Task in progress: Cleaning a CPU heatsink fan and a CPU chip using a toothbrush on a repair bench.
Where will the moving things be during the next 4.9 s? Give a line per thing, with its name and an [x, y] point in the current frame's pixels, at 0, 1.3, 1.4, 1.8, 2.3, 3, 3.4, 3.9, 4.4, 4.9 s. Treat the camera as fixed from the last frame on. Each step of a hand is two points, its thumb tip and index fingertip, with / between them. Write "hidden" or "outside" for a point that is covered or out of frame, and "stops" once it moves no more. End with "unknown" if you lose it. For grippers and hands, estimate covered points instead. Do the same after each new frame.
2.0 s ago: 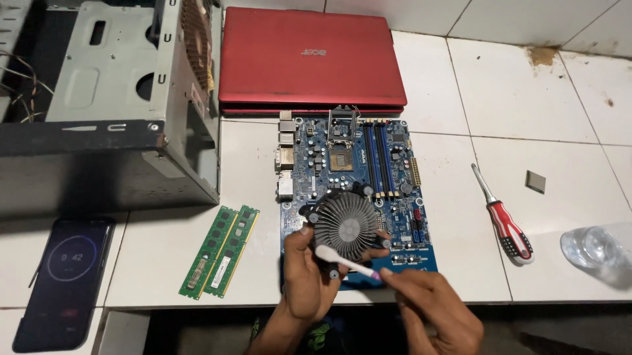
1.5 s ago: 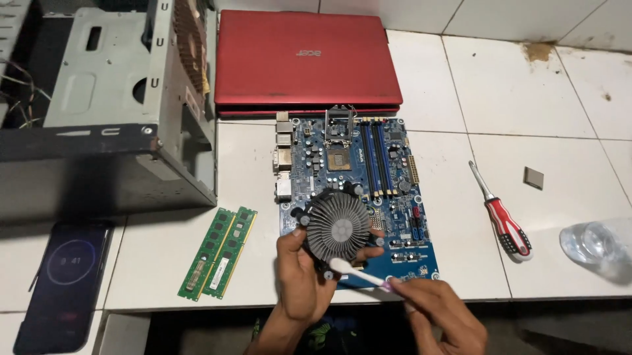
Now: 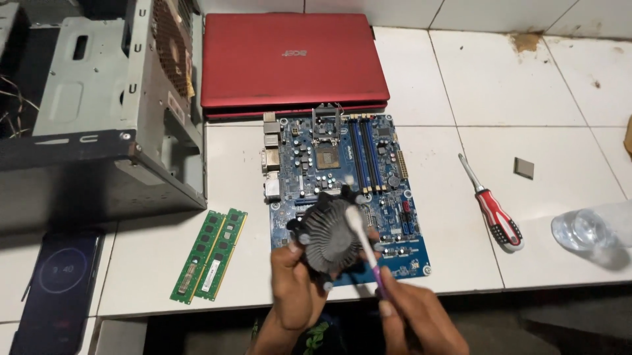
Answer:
round CPU heatsink fan: [331, 235] [337, 235] [331, 230] [331, 232] [329, 232] [325, 226] [328, 229] [313, 221] [313, 217] [309, 216]
white and purple toothbrush: [372, 260] [377, 263] [370, 275] [369, 276] [379, 269] [372, 276] [341, 292] [364, 278] [364, 282] [360, 270]
left hand: [297, 238]/[345, 239] [343, 259]/[331, 201] [337, 253]/[322, 201] [325, 252]/[322, 207] [324, 257]/[320, 211] [326, 247]/[309, 208] [336, 241]/[323, 204] [328, 234]/[308, 199] [327, 242]/[307, 200] [322, 236]/[297, 198]
right hand: [387, 304]/[379, 272] [384, 310]/[381, 273] [379, 318]/[376, 280] [378, 323]/[374, 283] [383, 318]/[376, 280] [380, 320]/[375, 282] [362, 326]/[356, 306] [374, 320]/[370, 283] [379, 320]/[375, 285] [374, 306]/[374, 274]

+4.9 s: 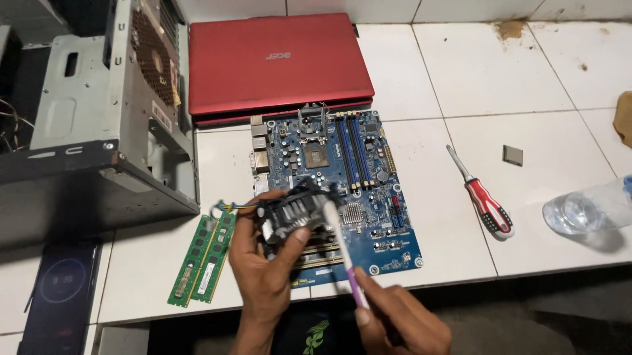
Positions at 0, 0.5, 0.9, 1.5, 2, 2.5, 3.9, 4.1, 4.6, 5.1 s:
round CPU heatsink fan: [296, 214] [296, 215] [285, 214] [274, 211] [267, 214] [228, 214] [222, 227] stops
white and purple toothbrush: [349, 264] [341, 257] [341, 269] [335, 277] [318, 285] [465, 226] [367, 282] [362, 254] [359, 267] [351, 284]
square CPU chip: [512, 155] [512, 155] [512, 155] [512, 155] [512, 155] [512, 155] [360, 234] [309, 231] [318, 239] [321, 242]
left hand: [308, 233]/[284, 197] [304, 234]/[278, 200] [295, 235]/[272, 202] [279, 232]/[259, 215] [276, 232]/[254, 209] [236, 221]/[195, 198] [333, 238]/[356, 208] [278, 216]/[323, 200] [275, 213]/[335, 209] [280, 214]/[335, 203]
right hand: [364, 299]/[362, 267] [351, 300]/[348, 268] [354, 313]/[354, 271] [347, 321]/[342, 279] [339, 342]/[333, 287] [449, 252]/[452, 228] [354, 259]/[352, 240] [358, 297]/[360, 249] [370, 322]/[359, 271] [357, 280]/[369, 277]

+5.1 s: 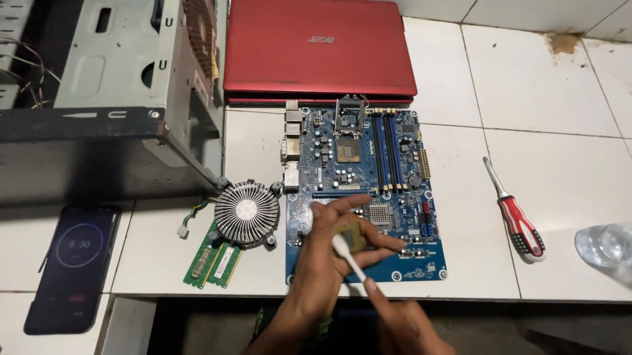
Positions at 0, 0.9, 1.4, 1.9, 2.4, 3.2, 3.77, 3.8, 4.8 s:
white and purple toothbrush: [365, 282] [438, 267] [435, 244] [412, 270] [417, 268] [397, 275] [381, 285] [380, 287] [402, 275]
square CPU chip: [348, 238] [399, 269] [405, 272] [376, 241] [376, 241] [372, 249] [348, 218] [345, 218] [369, 238]
left hand: [317, 205]/[370, 200] [391, 255]/[414, 239] [406, 295]/[409, 250] [378, 260]/[381, 219] [368, 256]/[376, 219] [367, 250]/[379, 222] [341, 232]/[353, 200] [342, 233]/[354, 201] [365, 246]/[377, 219]
right hand: [372, 279]/[383, 278] [408, 290]/[406, 272] [424, 277]/[413, 272] [424, 305]/[412, 272] [434, 295]/[423, 264] [411, 301]/[402, 268] [394, 313]/[390, 275] [396, 314]/[392, 277] [420, 308]/[413, 268]

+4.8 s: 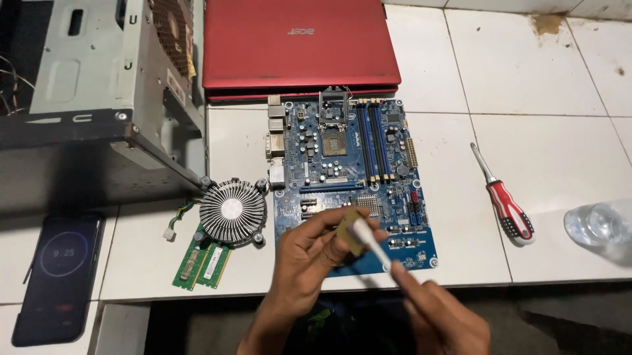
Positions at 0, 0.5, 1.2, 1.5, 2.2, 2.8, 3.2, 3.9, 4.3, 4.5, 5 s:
white and purple toothbrush: [390, 267] [377, 268] [387, 248] [384, 245] [390, 265] [401, 270] [405, 265] [424, 257] [396, 268] [430, 262] [433, 251]
square CPU chip: [353, 233] [349, 220] [351, 224] [352, 229] [337, 221] [342, 234] [350, 246] [347, 243] [351, 250] [348, 245] [382, 266]
left hand: [348, 241]/[361, 213] [347, 237]/[361, 210] [354, 239]/[355, 201] [353, 240]/[358, 211] [337, 229]/[349, 207] [354, 246]/[344, 255] [356, 251]/[358, 259] [350, 258]/[330, 275] [353, 260]/[375, 235] [347, 255]/[343, 273] [385, 279]/[381, 267]
right hand: [409, 300]/[400, 261] [397, 297]/[385, 258] [399, 278]/[391, 248] [397, 276]/[388, 246] [407, 295]/[395, 261] [412, 293]/[406, 263] [422, 287]/[406, 256] [432, 286]/[418, 255] [421, 289]/[401, 266] [442, 285]/[437, 253] [405, 272]/[403, 267]

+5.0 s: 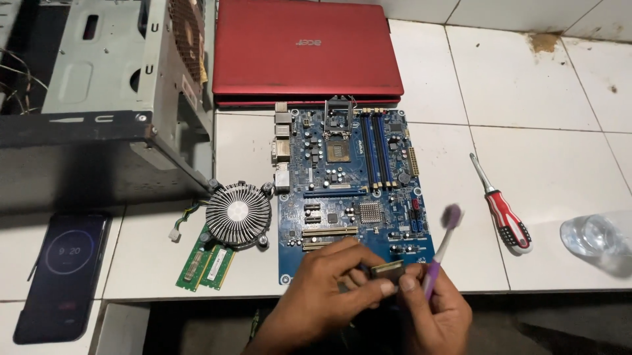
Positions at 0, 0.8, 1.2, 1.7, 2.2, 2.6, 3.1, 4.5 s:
white and purple toothbrush: [436, 260] [423, 264] [404, 267] [398, 268] [417, 266] [411, 270] [414, 280] [402, 264]
square CPU chip: [387, 273] [363, 250] [354, 244] [353, 242] [349, 244] [349, 246] [355, 250] [364, 245]
left hand: [391, 286]/[387, 274] [365, 251]/[368, 242] [355, 245]/[358, 242] [360, 244]/[363, 243] [361, 259]/[362, 245] [356, 259]/[366, 255] [365, 265]/[372, 265] [366, 260]/[375, 225]
right hand: [408, 280]/[407, 275] [426, 285]/[421, 254] [415, 289]/[409, 261] [406, 293]/[402, 262] [431, 290]/[431, 262] [424, 291]/[414, 268] [430, 304]/[415, 276] [417, 293]/[405, 269]

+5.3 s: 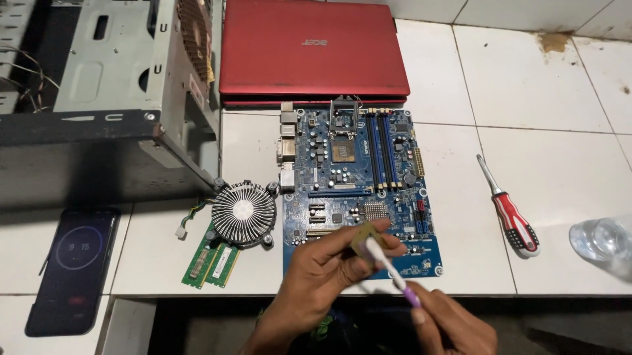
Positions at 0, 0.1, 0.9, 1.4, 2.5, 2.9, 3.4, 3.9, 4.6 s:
white and purple toothbrush: [401, 283] [404, 284] [396, 242] [373, 136] [357, 131] [361, 130] [356, 134] [356, 134] [366, 131]
square CPU chip: [367, 243] [355, 240] [365, 233] [354, 154] [339, 147] stops
left hand: [367, 258]/[384, 227] [365, 257]/[385, 235] [365, 250]/[361, 201] [327, 223]/[326, 190] [322, 221]/[333, 201] stops
right hand: [419, 304]/[407, 280] [420, 306]/[405, 282] [380, 253]/[378, 218] [362, 170]/[362, 140] [346, 158]/[342, 134] [346, 156]/[343, 137] [347, 161]/[349, 152] [346, 160]/[342, 139] [355, 157]/[353, 132]

